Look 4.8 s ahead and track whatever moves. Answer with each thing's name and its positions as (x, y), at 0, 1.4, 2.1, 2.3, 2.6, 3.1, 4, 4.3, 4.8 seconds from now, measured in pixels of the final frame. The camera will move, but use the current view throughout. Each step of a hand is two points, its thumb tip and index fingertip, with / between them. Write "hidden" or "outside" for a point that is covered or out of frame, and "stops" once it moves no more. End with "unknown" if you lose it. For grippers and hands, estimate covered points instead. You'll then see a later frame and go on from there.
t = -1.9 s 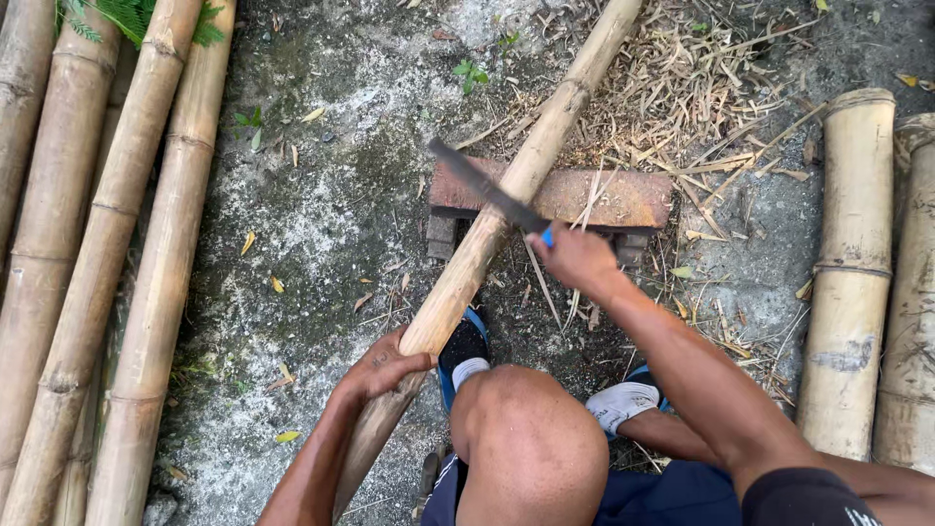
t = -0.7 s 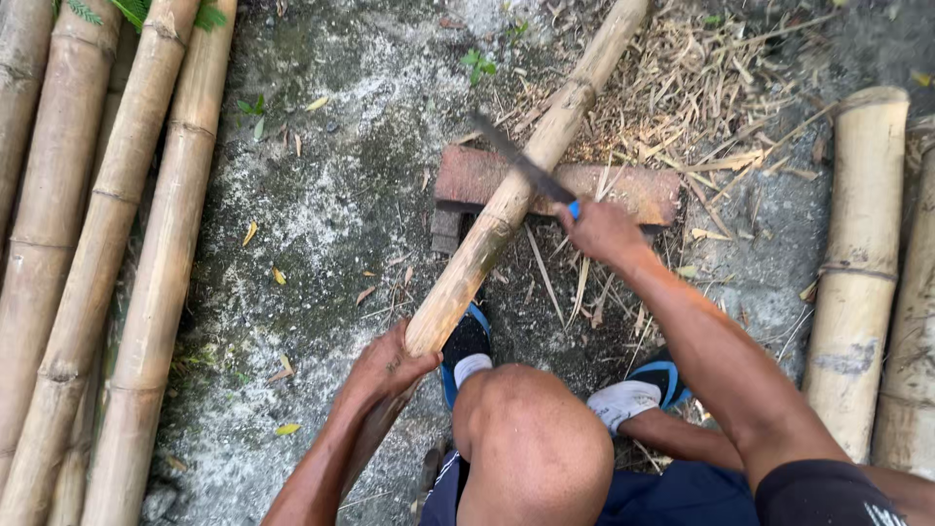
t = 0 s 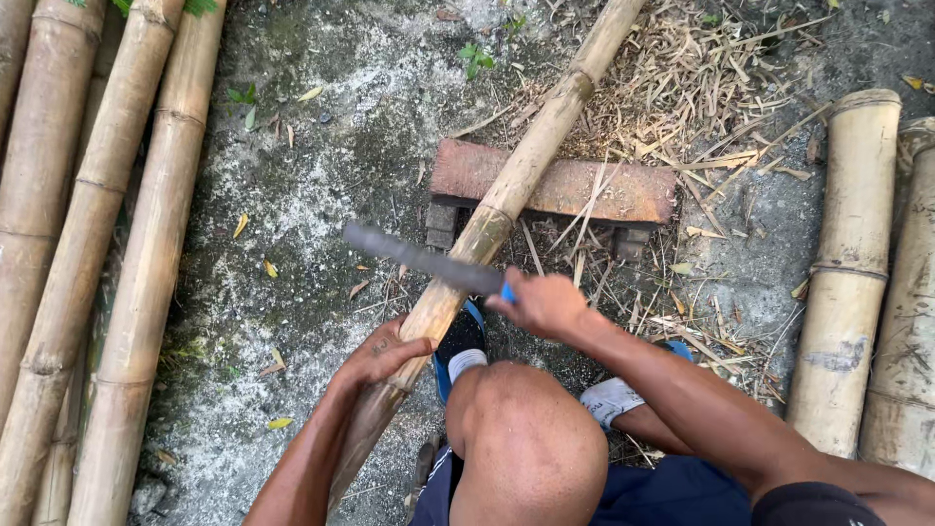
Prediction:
machete with blue handle: (446, 267) (444, 265) (470, 248) (533, 162) (434, 302) (434, 284) (543, 165) (492, 189) (531, 174)
left hand: (433, 350)/(415, 327) (446, 352)/(428, 313) (445, 359)/(433, 324) (444, 353)/(430, 317) (438, 349)/(430, 320) (434, 344)/(422, 329) (440, 346)/(422, 321) (447, 346)/(426, 294) (435, 360)/(415, 314)
right hand: (496, 298)/(525, 287) (489, 301)/(516, 290) (513, 280)/(538, 271) (554, 202)/(578, 218) (494, 319)/(518, 298) (490, 311)/(515, 294) (564, 202)/(584, 218) (518, 241)/(546, 244) (558, 212)/(585, 213)

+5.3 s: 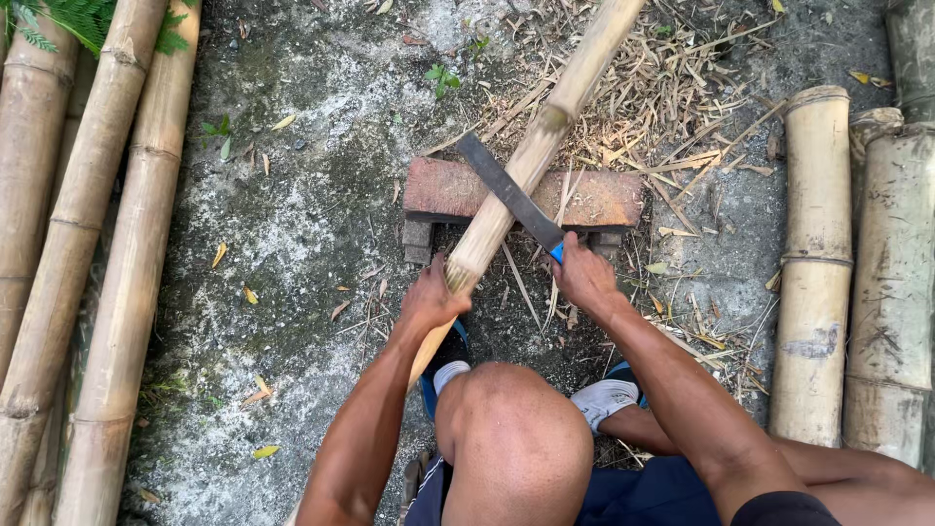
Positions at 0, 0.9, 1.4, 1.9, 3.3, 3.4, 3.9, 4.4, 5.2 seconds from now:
long scraped bamboo pole: (469, 263) (448, 293) (430, 291) (412, 301) (403, 333) (395, 343) (395, 337) (430, 288) (432, 278)
machete with blue handle: (519, 205) (452, 256) (451, 222) (423, 248) (424, 298) (478, 225) (665, 110) (500, 209) (418, 271)
left hand: (467, 304)/(434, 250) (448, 333)/(422, 301) (413, 366)/(386, 331) (411, 354)/(385, 321) (383, 410)/(366, 377) (366, 435)/(337, 398) (357, 455)/(329, 408) (411, 368)/(380, 324) (422, 344)/(381, 309)
right hand: (551, 259)/(568, 249) (494, 301)/(518, 285) (483, 270)/(512, 255) (459, 294)/(487, 276) (488, 300)/(507, 277) (513, 264)/(540, 253) (635, 169)/(656, 178) (533, 261)/(559, 237) (462, 302)/(489, 282)

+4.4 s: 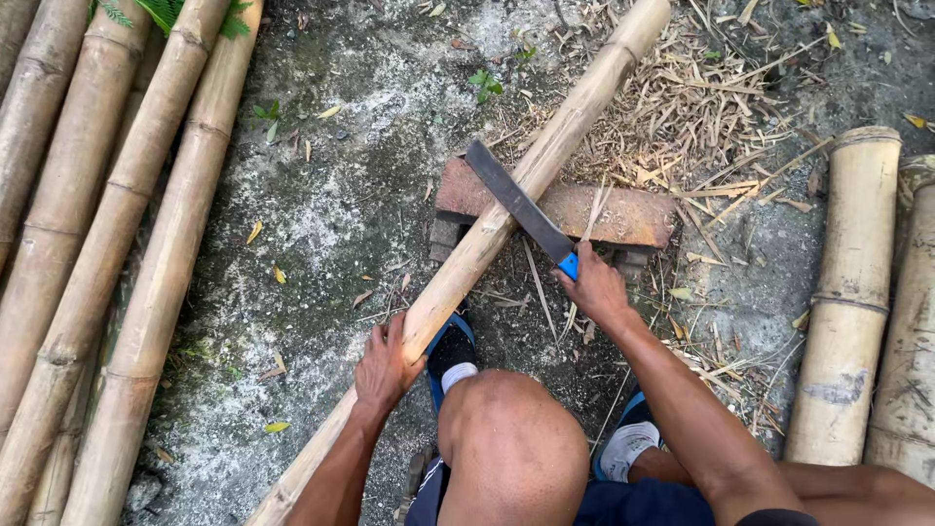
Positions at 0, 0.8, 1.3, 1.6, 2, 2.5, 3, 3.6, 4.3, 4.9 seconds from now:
long scraped bamboo pole: (450, 286) (453, 277) (453, 278) (459, 274) (459, 267) (461, 264) (462, 263) (455, 275) (462, 263) (463, 273)
machete with blue handle: (527, 216) (441, 269) (462, 238) (561, 139) (448, 291) (446, 280) (450, 286) (470, 236) (456, 288) (617, 140)
left hand: (423, 363)/(398, 316) (436, 341)/(400, 302) (438, 340)/(405, 312) (438, 340)/(405, 309) (433, 333)/(405, 293) (434, 335)/(411, 305) (434, 334)/(421, 308) (445, 329)/(405, 289) (440, 321)/(407, 299) (446, 324)/(419, 291)
right hand: (556, 271)/(583, 250) (481, 304)/(510, 287) (496, 277)/(524, 265) (566, 195)/(586, 212) (500, 292)/(526, 281) (494, 302)/(520, 285) (502, 295)/(530, 283) (507, 276)/(534, 266) (509, 300)/(532, 282) (612, 193)/(636, 213)

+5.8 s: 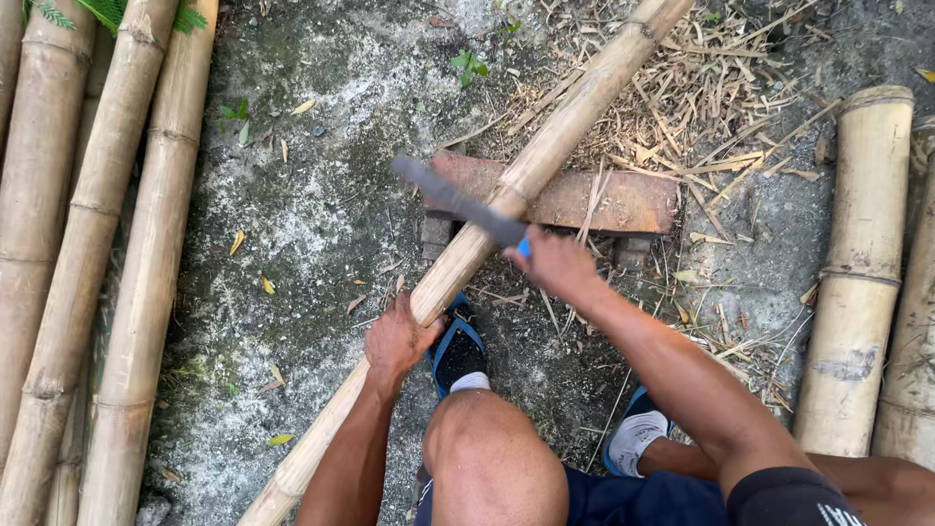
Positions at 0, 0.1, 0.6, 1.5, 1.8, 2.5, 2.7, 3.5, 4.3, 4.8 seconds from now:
long scraped bamboo pole: (453, 267) (457, 258) (456, 259) (458, 277) (453, 281) (450, 273) (458, 270) (460, 290) (464, 273) (464, 268)
machete with blue handle: (472, 210) (453, 274) (443, 282) (554, 145) (479, 211) (505, 195) (570, 134) (532, 177) (456, 295) (449, 288)
left hand: (441, 320)/(406, 296) (441, 320)/(408, 292) (439, 321)/(412, 302) (442, 324)/(422, 293) (449, 325)/(412, 283) (445, 319)/(414, 302) (445, 318)/(421, 296) (452, 337)/(417, 289) (446, 329)/(422, 314) (442, 329)/(425, 304)
right hand: (511, 251)/(540, 248) (502, 296)/(526, 268) (497, 294)/(523, 272) (576, 186)/(607, 193) (509, 262)/(538, 253) (539, 244)/(571, 250) (586, 174)/(612, 188) (550, 229)/(580, 230) (513, 291)/(535, 285) (504, 304)/(530, 288)

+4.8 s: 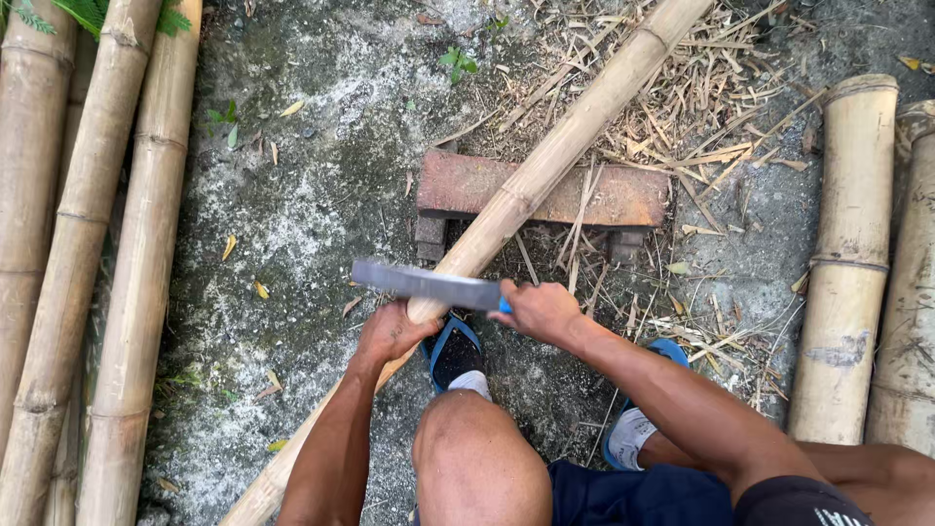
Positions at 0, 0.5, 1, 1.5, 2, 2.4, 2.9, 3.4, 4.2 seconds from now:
long scraped bamboo pole: (460, 267) (456, 271) (453, 271) (447, 269) (485, 280) (409, 322) (404, 332) stops
machete with blue handle: (446, 288) (551, 143) (553, 133) (618, 106) (598, 174) (522, 203) (508, 217) (496, 189) (435, 286)
left hand: (440, 330)/(422, 305) (448, 320)/(411, 273) (442, 319)/(410, 295) (441, 316)/(412, 288) (512, 280)/(494, 234) (402, 381)/(367, 331) (434, 337)/(398, 295) (435, 335)/(400, 302) (425, 341)/(398, 304)
right hand: (502, 303)/(527, 286) (563, 198)/(582, 206) (567, 183)/(595, 196) (620, 158)/(630, 180) (612, 239)/(631, 232) (563, 262)/(578, 241) (553, 264)/(576, 246) (544, 233)/(557, 229) (509, 273)/(516, 262)

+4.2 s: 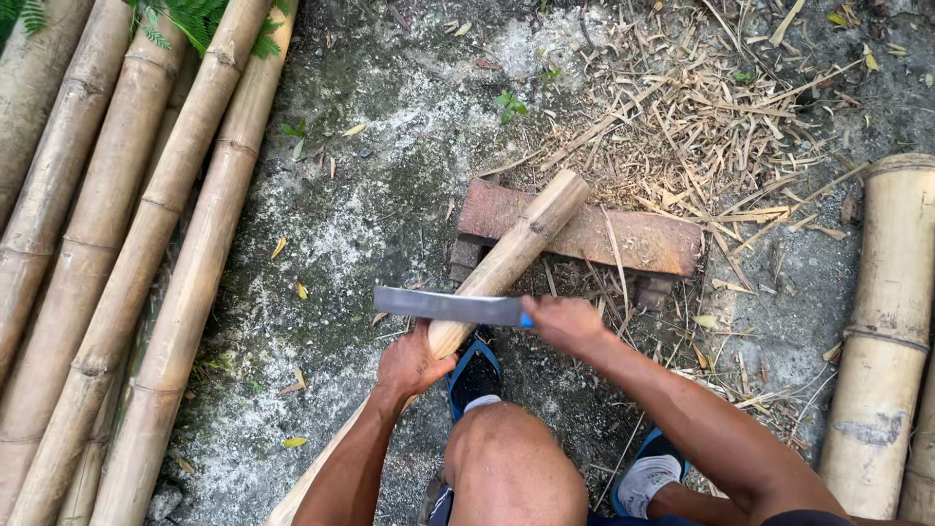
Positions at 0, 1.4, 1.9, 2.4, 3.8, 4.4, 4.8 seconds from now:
machete with blue handle: (466, 308) (474, 312) (488, 271) (497, 253) (600, 179) (518, 231) (568, 183)
right hand: (539, 304)/(546, 294) (516, 341)/(544, 323) (520, 313)/(549, 302) (524, 297)/(554, 289) (610, 230)/(614, 258) (533, 288)/(565, 270) (574, 228)/(595, 242)

